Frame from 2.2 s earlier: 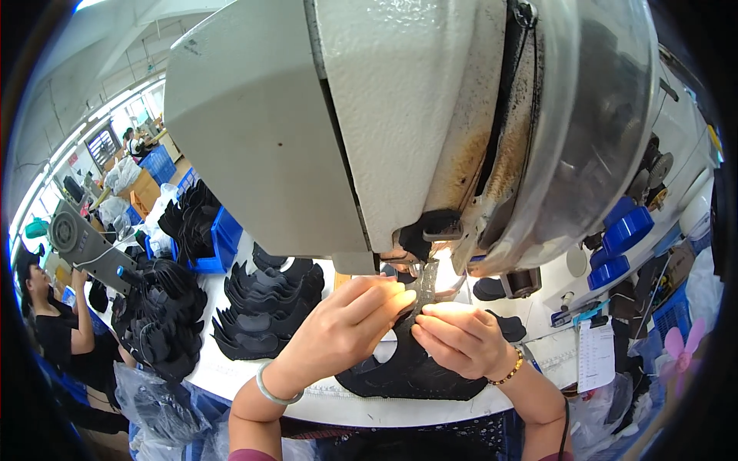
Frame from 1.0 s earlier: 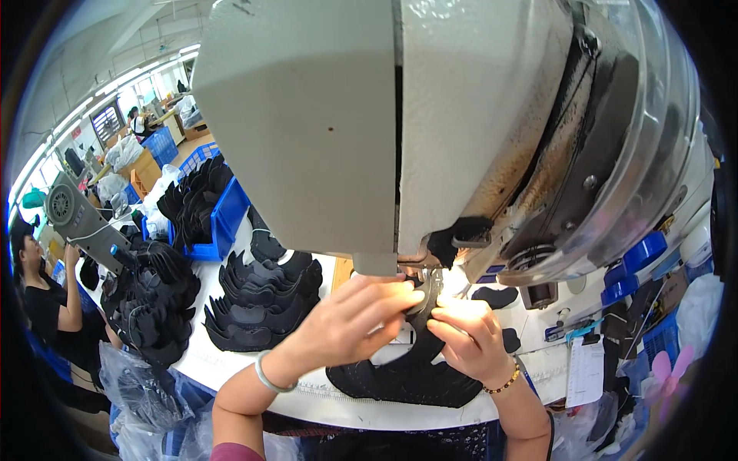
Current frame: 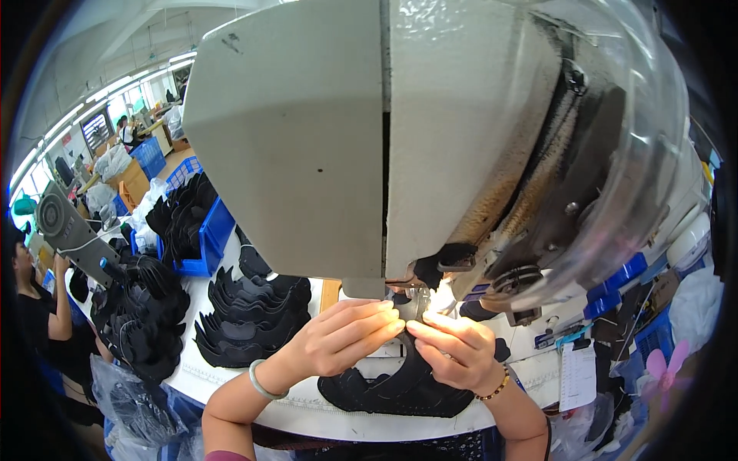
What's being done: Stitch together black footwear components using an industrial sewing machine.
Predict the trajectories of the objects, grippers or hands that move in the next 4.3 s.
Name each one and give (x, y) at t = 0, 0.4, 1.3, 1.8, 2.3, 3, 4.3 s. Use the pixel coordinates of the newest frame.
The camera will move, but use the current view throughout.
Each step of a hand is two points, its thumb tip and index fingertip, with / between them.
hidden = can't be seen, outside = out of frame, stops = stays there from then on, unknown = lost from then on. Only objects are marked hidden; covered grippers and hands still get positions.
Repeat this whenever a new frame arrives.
black curved shoe panel with stitched patch: (415, 337) (416, 330) (424, 313) (427, 306) (428, 301) stops
left hand: (375, 341)/(391, 321) (374, 334)/(396, 314) (389, 327)/(400, 306) (391, 324)/(394, 303) (391, 327)/(398, 303) (390, 325)/(397, 305) (388, 321)/(393, 307)
right hand: (420, 346)/(421, 348) (424, 336)/(423, 339) (421, 343)/(423, 337) (424, 341)/(430, 332) (432, 338)/(437, 327) (450, 325)/(437, 306) (452, 330)/(431, 300)

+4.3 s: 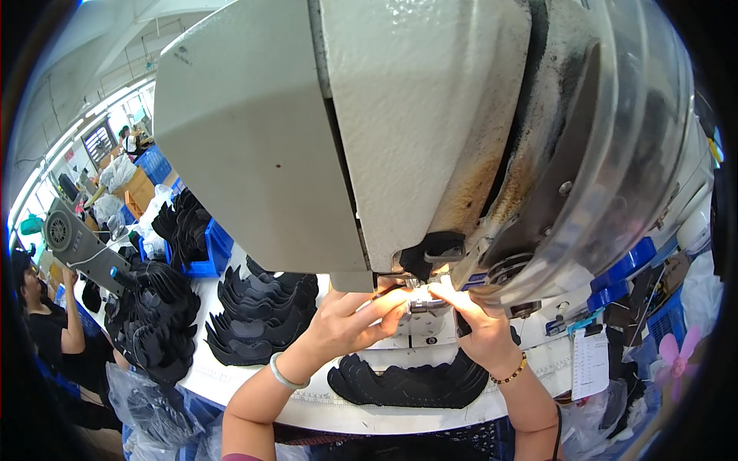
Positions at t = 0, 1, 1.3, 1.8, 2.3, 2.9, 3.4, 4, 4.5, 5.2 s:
left hand: (394, 313)/(398, 299) (398, 306)/(395, 280) (399, 307)/(395, 278) (400, 306)/(396, 279) (401, 306)/(396, 280) (401, 304)/(396, 278) (397, 306)/(398, 281) (397, 306)/(398, 285) (398, 308)/(397, 289) (377, 270)/(383, 271)
right hand: (460, 320)/(437, 290) (465, 322)/(445, 298) (461, 326)/(440, 303) (457, 332)/(440, 307) (454, 339)/(436, 314) (456, 341)/(436, 314) (467, 322)/(446, 308) (462, 322)/(441, 305) (462, 323)/(440, 304) (461, 309)/(462, 301)

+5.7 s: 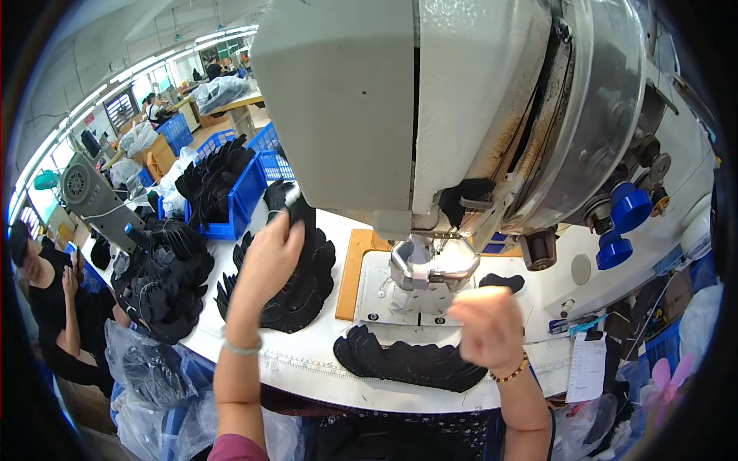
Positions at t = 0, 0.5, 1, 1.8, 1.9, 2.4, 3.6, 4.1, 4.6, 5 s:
black curved shoe panel with stitched patch: (291, 225) (404, 346) (411, 347) (278, 304) (277, 300) (273, 307) stops
blue-handled thread snips: hidden hidden hidden (525, 362) (525, 361) (549, 359) stops
black curved shoe panel: (408, 365) (408, 365) (408, 365) (408, 365) (408, 365) (424, 365) (463, 288) (444, 257) (458, 268) (432, 284)
small black kidney-shaped patch: hidden (503, 320) (503, 320) (503, 320) (503, 320) (503, 320) (467, 297) (456, 288) (446, 281) (439, 275)
left hand: (302, 233)/(298, 238) (366, 354)/(364, 333) (391, 354)/(394, 341) (262, 314)/(260, 307) (264, 310)/(260, 301) (403, 384)/(417, 349) (436, 312)/(436, 276) (439, 289)/(430, 263) (444, 291)/(437, 272) (414, 296)/(413, 275)
right hand: (461, 314)/(456, 305) (421, 338)/(425, 333) (436, 336)/(436, 333) (527, 371)/(535, 362) (529, 378)/(535, 369) (515, 328)/(524, 315) (468, 321)/(462, 295) unknown

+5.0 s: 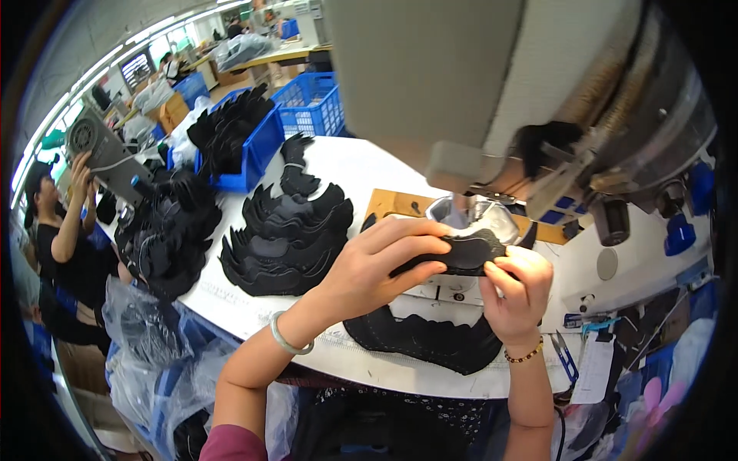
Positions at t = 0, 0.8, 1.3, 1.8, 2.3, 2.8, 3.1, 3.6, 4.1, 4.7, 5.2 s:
black curved shoe panel: (455, 259) (461, 259) (467, 263) (469, 259) (467, 258) (470, 257) (471, 255) (475, 256) (478, 254) (479, 250) (476, 255)
small black kidney-shaped patch: (467, 250) (468, 250) (477, 252) (478, 249) (479, 248) (482, 247) (482, 244) (485, 247) (486, 245) (489, 240) (486, 247)
left hand: (437, 271)/(441, 247) (444, 274)/(452, 254) (445, 274)/(452, 253) (444, 274)/(451, 255) stops
right hand: (483, 273)/(487, 269) (479, 279)/(479, 274) (482, 279)/(483, 269) (484, 279)/(482, 268) (489, 278)/(489, 266) (493, 276)/(491, 264) (493, 275)/(492, 263) (493, 276)/(493, 263) (494, 275)/(494, 263) (502, 268)/(502, 254) (492, 270)/(493, 258)

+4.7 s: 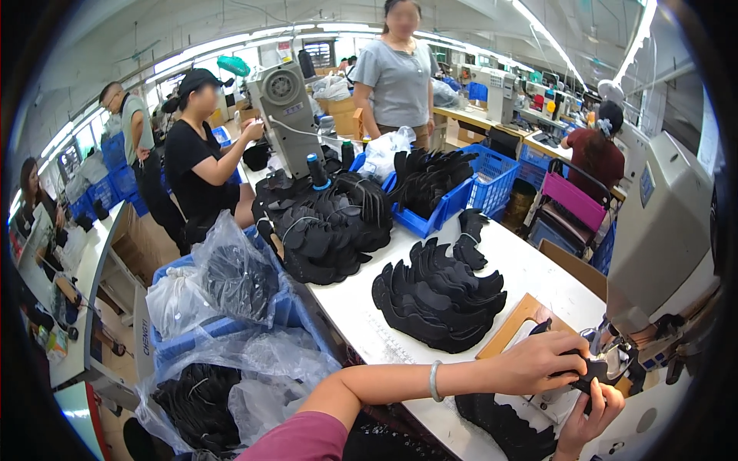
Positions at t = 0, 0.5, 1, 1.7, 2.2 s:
black curved shoe panel: (586, 373) (583, 376) (577, 380) (577, 385) (569, 402)
small black kidney-shaped patch: (595, 369) (592, 372) (587, 377) (586, 381) (577, 398)
left hand: (570, 380)/(577, 370) (559, 385)/(572, 372) (558, 392)/(571, 375) (556, 392)/(570, 373) (547, 403)/(563, 388)
right hand: (588, 394)/(597, 382) (588, 391)/(597, 381) (588, 394)/(594, 387) (582, 401)/(591, 390) (564, 421)/(575, 411)

